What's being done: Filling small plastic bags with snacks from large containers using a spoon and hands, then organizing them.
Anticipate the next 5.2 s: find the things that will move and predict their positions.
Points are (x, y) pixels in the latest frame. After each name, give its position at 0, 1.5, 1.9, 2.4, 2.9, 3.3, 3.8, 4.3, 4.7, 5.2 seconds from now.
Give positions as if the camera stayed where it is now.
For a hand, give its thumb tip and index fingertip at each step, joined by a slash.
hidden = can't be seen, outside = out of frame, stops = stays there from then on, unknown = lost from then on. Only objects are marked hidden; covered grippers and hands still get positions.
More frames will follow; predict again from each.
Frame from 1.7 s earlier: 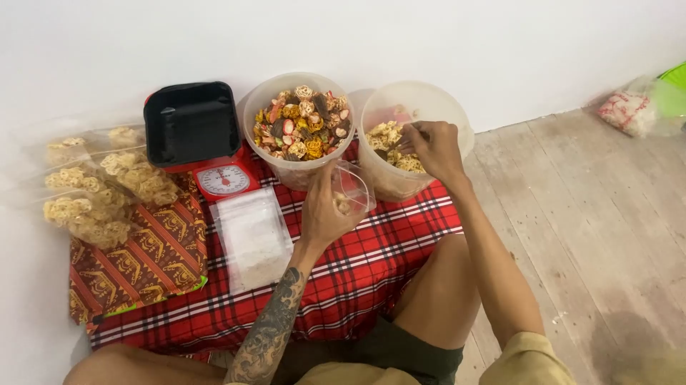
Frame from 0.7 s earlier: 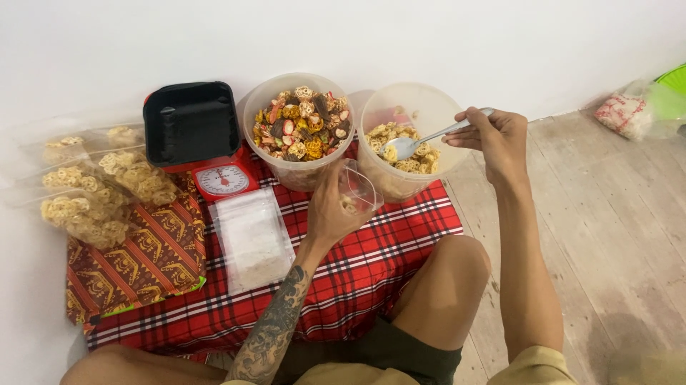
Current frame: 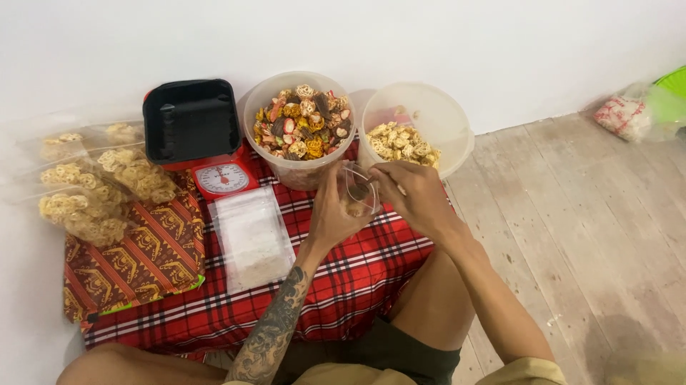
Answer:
metal spoon: (371, 183) (413, 144) (427, 139) (385, 164) (369, 182) (392, 153) (420, 140) (435, 141) (414, 156) (422, 147)
right hand: (377, 175)/(370, 172) (444, 121)/(432, 129) (465, 117)/(453, 125) (407, 141)/(400, 149) (377, 175)/(369, 172) (418, 138)/(413, 142) (425, 130)/(424, 133) (437, 122)/(436, 127) (427, 134)/(423, 141) (450, 125)/(438, 133)

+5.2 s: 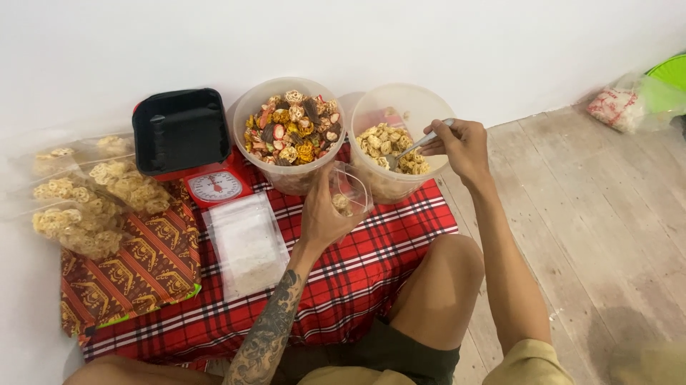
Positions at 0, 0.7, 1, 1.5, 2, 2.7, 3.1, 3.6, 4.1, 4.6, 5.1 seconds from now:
metal spoon: (413, 148) (422, 141) (416, 144) (364, 174) (354, 182) hidden hidden (349, 195) (348, 196) (362, 175) (376, 151)
left hand: (375, 207)/(340, 163) (376, 210)/(343, 165) (375, 209)/(343, 163) (367, 206)/(340, 163) (361, 206)/(336, 162) (365, 205)/(333, 161) (364, 205)/(330, 162) (366, 208)/(332, 163) stops
right hand: (439, 124)/(428, 133) (456, 119)/(445, 127) (449, 118)/(438, 126) (374, 163)/(365, 158) (363, 174)/(353, 169) (346, 196)/(339, 192) (353, 189)/(348, 185) (351, 190)/(349, 188) (351, 183)/(349, 181) (344, 189)/(341, 186) (409, 144)/(398, 146)

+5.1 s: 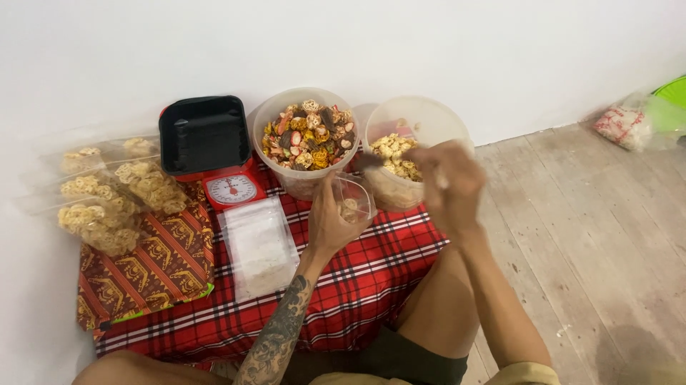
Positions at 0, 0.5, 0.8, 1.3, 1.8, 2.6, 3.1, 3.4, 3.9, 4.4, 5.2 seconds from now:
metal spoon: (386, 159) (412, 162) stops
small clear zip bag of snacks: (352, 201) (354, 200) (354, 202) (329, 208) (321, 212) (325, 215) (320, 215) (321, 212) (324, 213) (325, 210) (333, 209)
left hand: (377, 214)/(340, 171) (379, 218)/(339, 170) (381, 219)/(339, 171) (342, 225)/(304, 177) (324, 230)/(303, 186) (324, 205)/(325, 195) (320, 195)/(319, 189) (325, 199)/(320, 193) (314, 194)/(318, 199) (318, 198)/(314, 202) (325, 199)/(319, 197)
right hand: (418, 153)/(407, 154) (410, 166)/(414, 171) (400, 189)/(398, 178) (358, 193)/(353, 192) (348, 194)/(341, 193) (335, 203)/(335, 194) (330, 213)/(330, 201) (325, 207)/(325, 196) (333, 209)/(331, 195) (333, 196)/(341, 184) (342, 212)/(334, 190)

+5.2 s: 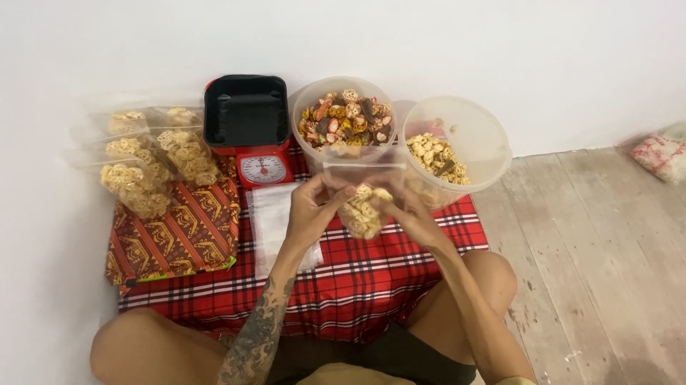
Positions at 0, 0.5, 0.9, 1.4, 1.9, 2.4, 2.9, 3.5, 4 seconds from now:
metal spoon: (446, 168) (446, 168) (446, 168) (446, 168) (446, 168) (445, 169) (444, 170) (447, 154) (453, 155)
small clear zip bag of snacks: (363, 201) (363, 201) (365, 206) (351, 192) (364, 204) (371, 202) (374, 201) stops
left hand: (357, 190)/(350, 187) (364, 192)/(365, 191) (366, 195)/(364, 188) (392, 205)/(325, 155) (388, 227)/(353, 164) (383, 228)/(361, 166) (397, 226)/(364, 166) stops
right hand: (372, 205)/(366, 182) (371, 202)/(372, 193) (371, 199)/(374, 191) (356, 221)/(365, 210) (374, 197)/(368, 195) (393, 185)/(390, 184) (442, 162)/(440, 160) (449, 137)/(444, 152) (489, 135)/(472, 143)

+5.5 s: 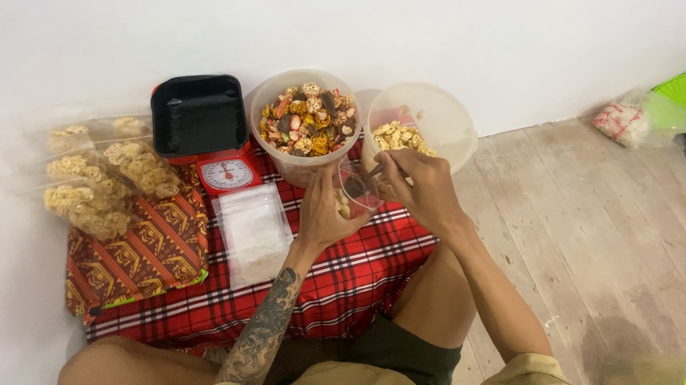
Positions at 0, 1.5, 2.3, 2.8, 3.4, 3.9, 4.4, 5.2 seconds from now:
metal spoon: (370, 175) (419, 148) (435, 147) (417, 148) (363, 184) (430, 132) (420, 151) (426, 145)
right hand: (387, 158)/(379, 162) (445, 123)/(433, 134) (472, 123)/(456, 132) (465, 113)/(447, 124) (378, 170)/(369, 168) (465, 109)/(451, 116) (439, 128)/(429, 139) (475, 112)/(458, 123)

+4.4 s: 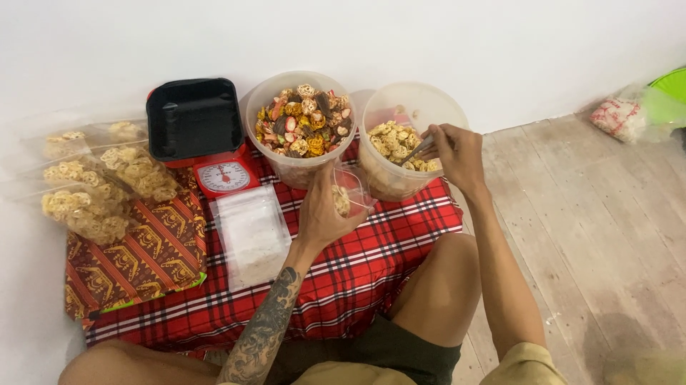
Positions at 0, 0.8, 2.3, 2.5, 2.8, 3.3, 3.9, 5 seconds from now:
metal spoon: (415, 151) (421, 144) (409, 146) (415, 142) (431, 136) (363, 175) (350, 189) hidden
right hand: (434, 127)/(424, 139) (469, 111)/(452, 122) (432, 122)/(420, 131) (451, 118)/(436, 126) (477, 110)/(460, 121) (374, 156)/(369, 161) (356, 180)/(354, 178) (348, 194)/(344, 192)

